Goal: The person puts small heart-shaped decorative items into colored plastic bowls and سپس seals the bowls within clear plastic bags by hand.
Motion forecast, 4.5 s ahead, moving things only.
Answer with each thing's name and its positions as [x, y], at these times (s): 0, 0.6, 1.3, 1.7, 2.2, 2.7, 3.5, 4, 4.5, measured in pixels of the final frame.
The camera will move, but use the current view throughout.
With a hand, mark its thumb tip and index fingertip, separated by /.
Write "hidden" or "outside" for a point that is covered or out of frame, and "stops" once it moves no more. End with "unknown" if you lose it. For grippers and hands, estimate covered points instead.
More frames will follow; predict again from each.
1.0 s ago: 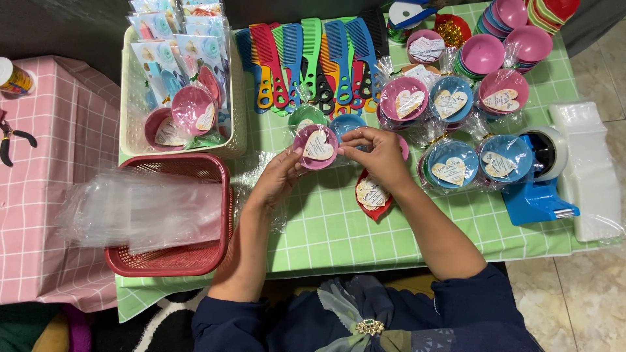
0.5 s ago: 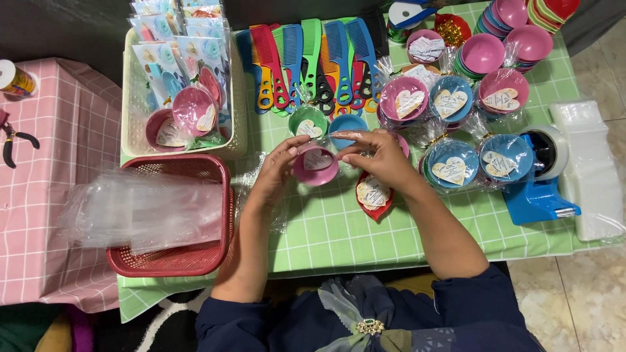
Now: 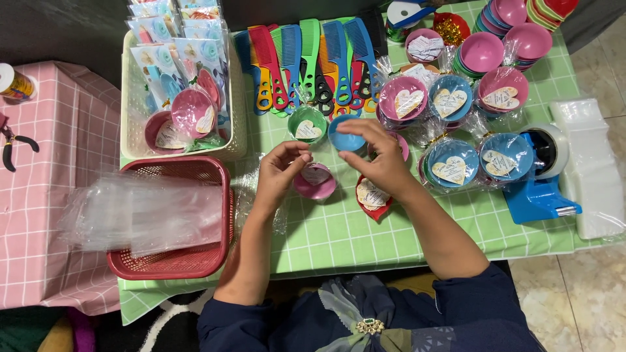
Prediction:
pink bowl with heart tag in clear plastic bag: [315, 181] [323, 176] [327, 173] [330, 175] [329, 180] [330, 182] [332, 179] stops
left hand: [310, 158]/[308, 145] [298, 148]/[295, 149] [300, 149]/[298, 149] [310, 156]/[309, 151] [305, 154]/[305, 150] [309, 153]/[306, 154] [326, 148]/[321, 141] [321, 152]/[319, 148] [313, 149]/[313, 152]
right hand: [340, 155]/[338, 131] [338, 150]/[342, 144] [343, 138]/[341, 141] [333, 158]/[341, 153] [330, 155]/[339, 150] [324, 158]/[332, 152] [341, 150]/[335, 122] [340, 154]/[333, 122] [334, 154]/[324, 144]

